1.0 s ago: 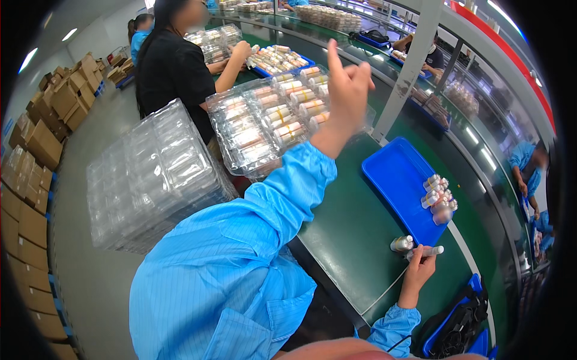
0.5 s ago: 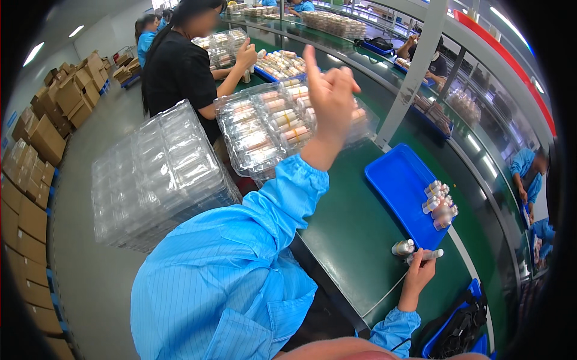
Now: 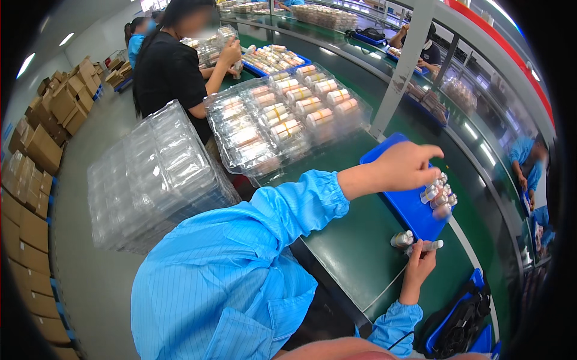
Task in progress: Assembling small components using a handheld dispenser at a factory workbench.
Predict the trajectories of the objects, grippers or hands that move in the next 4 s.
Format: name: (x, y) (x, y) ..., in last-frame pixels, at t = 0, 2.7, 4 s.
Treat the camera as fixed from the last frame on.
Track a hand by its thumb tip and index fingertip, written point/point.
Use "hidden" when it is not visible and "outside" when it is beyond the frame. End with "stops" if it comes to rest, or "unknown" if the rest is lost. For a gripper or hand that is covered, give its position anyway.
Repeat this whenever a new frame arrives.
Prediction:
left hand: (436, 172)/(439, 152) (299, 324)/(299, 342) (424, 205)/(434, 194)

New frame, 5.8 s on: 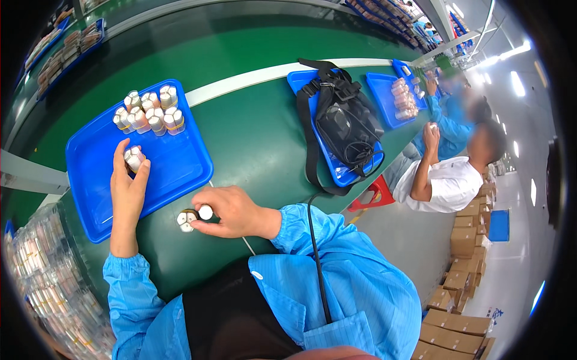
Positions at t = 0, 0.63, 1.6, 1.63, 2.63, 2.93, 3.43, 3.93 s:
handheld tool with taped grey handle and metal tip: (205, 211) (196, 194) (193, 159) (199, 156) (233, 161) (233, 169) (241, 169) (251, 187)
rubber-banded bundle of small tubes: (188, 220) (188, 220) (188, 220) (188, 220) (188, 220) (188, 213) (218, 230) (211, 211)
rubber-banded bundle of small tubes: (134, 159) (134, 158) (154, 213) (157, 210) (162, 215) (162, 221) (164, 231) (164, 231)
left hand: (146, 162)/(131, 139) (147, 158)/(132, 137) (169, 212)/(150, 195) (172, 211)/(152, 193) (177, 215)/(149, 192) (203, 215)/(179, 198) (228, 236)/(218, 224) (226, 217)/(208, 201)
right hand: (195, 222)/(198, 204) (191, 208)/(198, 194) (183, 188)/(196, 176) (185, 185)/(197, 173) (221, 158)/(221, 155) (213, 176)/(217, 166) (223, 173)/(226, 166) (234, 185)/(231, 181)

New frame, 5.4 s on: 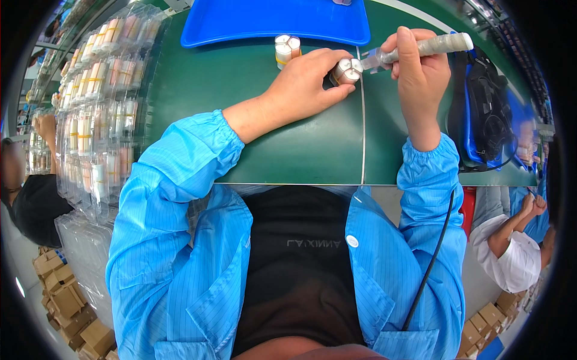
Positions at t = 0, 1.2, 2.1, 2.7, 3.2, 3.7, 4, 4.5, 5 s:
handheld tool with taped grey handle and metal tip: (418, 49) (410, 48) (417, 47) (405, 43) (409, 46) (399, 40) (395, 38) (393, 44) (389, 39)
rubber-banded bundle of small tubes: (345, 72) (344, 71) (346, 71) (345, 69) (345, 70) (354, 73) (347, 66) (128, 40) hidden
left hand: (350, 90)/(352, 57) (350, 89)/(352, 56) (350, 87)/(351, 50) (350, 88)/(352, 53) (349, 87)/(351, 54) (346, 58)/(366, 63) (335, 47)/(363, 48) (166, 37)/(131, 25) (40, 86)/(33, 86)
right hand: (405, 32)/(399, 38) (395, 31)/(395, 39) (404, 29)/(397, 36) (384, 28)/(387, 38) (392, 28)/(391, 38) (377, 31)/(383, 37) (368, 32)/(378, 37) (379, 31)/(383, 39) (373, 28)/(378, 36)

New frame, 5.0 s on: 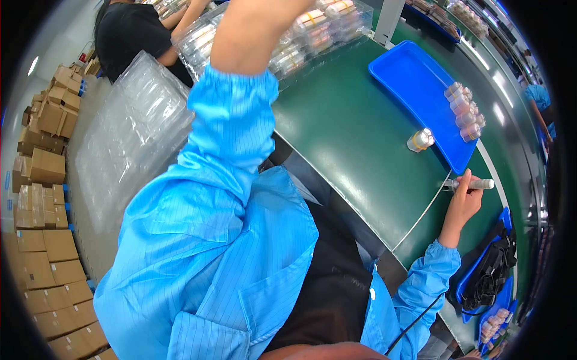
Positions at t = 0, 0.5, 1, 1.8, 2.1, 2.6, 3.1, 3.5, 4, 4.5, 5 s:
handheld tool with taped grey handle and metal tip: (470, 184) (469, 182) (471, 182) (479, 196) (472, 195) (466, 194) (479, 195) (474, 195) (471, 191) (468, 199) (473, 194)
rubber-banded bundle of small tubes: (420, 140) (420, 140) (420, 140) (433, 165) (431, 171) (430, 170) (430, 170) (432, 171) (432, 168) (428, 169) (428, 162)
left hand: outside outside outside (427, 177)/(439, 157) (424, 184)/(437, 166) (425, 182)/(438, 166) (427, 181)/(444, 159) (425, 181)/(441, 166) (426, 177)/(443, 165) (422, 180)/(437, 164) (422, 174)/(436, 155)
right hand: (468, 171)/(465, 178) (468, 169)/(465, 175) (467, 170)/(466, 178) (484, 187)/(477, 183) (472, 187)/(470, 181) (456, 179)/(460, 179) (482, 186)/(480, 182) (473, 186)/(473, 181) (462, 179)/(463, 178) (463, 182)/(467, 183) (467, 178)/(469, 178)

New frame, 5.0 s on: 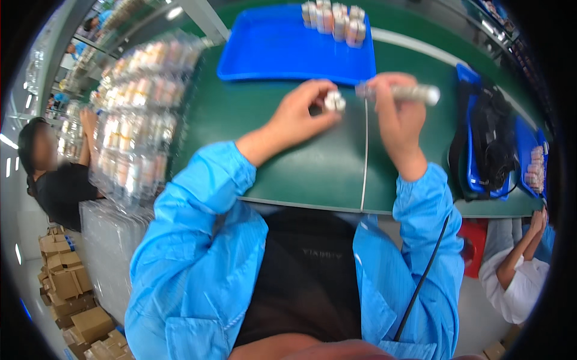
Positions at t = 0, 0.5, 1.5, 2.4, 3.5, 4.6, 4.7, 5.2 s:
handheld tool with taped grey handle and metal tip: (398, 93) (400, 92) (406, 91) (392, 92) (388, 98) (391, 95) (391, 93) (378, 92)
rubber-banded bundle of small tubes: (333, 103) (345, 108) (341, 101) (332, 92) (338, 110) (322, 88) (321, 87) (312, 82)
left hand: (337, 118)/(335, 89) (345, 127)/(345, 96) (342, 116)/(343, 90) (322, 88)/(335, 81) (342, 124)/(338, 99) (308, 77)/(328, 74) (306, 76)/(328, 70) (299, 75)/(315, 63)
right hand: (377, 84)/(380, 83) (390, 85)/(387, 80) (393, 83)/(389, 80) (377, 87)/(376, 86) (366, 97)/(371, 93) (374, 89)/(374, 86) (373, 88)/(373, 85) (359, 91)/(363, 89)

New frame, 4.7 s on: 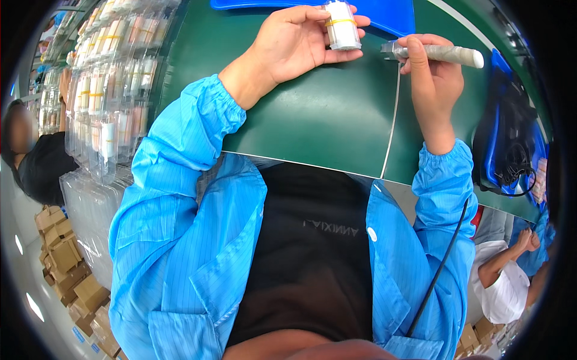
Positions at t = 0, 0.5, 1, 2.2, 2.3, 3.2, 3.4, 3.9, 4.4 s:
handheld tool with taped grey handle and metal tip: (433, 53) (414, 47) (409, 41) (400, 40) (400, 41) (450, 40) (469, 44) (473, 62) (459, 61)
rubber-banded bundle of small tubes: (342, 26) (325, 18) hidden hidden hidden hidden hidden hidden hidden
rubber-banded bundle of small tubes: hidden hidden hidden hidden hidden outside (358, 43) (377, 50) (376, 52)
left hand: (327, 10)/(357, 7) (319, 6)/outside unknown
right hand: (413, 41)/(411, 37) (391, 40)/(395, 39) (391, 30)/(393, 31) (376, 38)/(387, 39) (374, 38)/(387, 40) (423, 24)/(426, 31) (461, 25)/(444, 28) (465, 51)/(452, 41) (435, 50)/(434, 41)

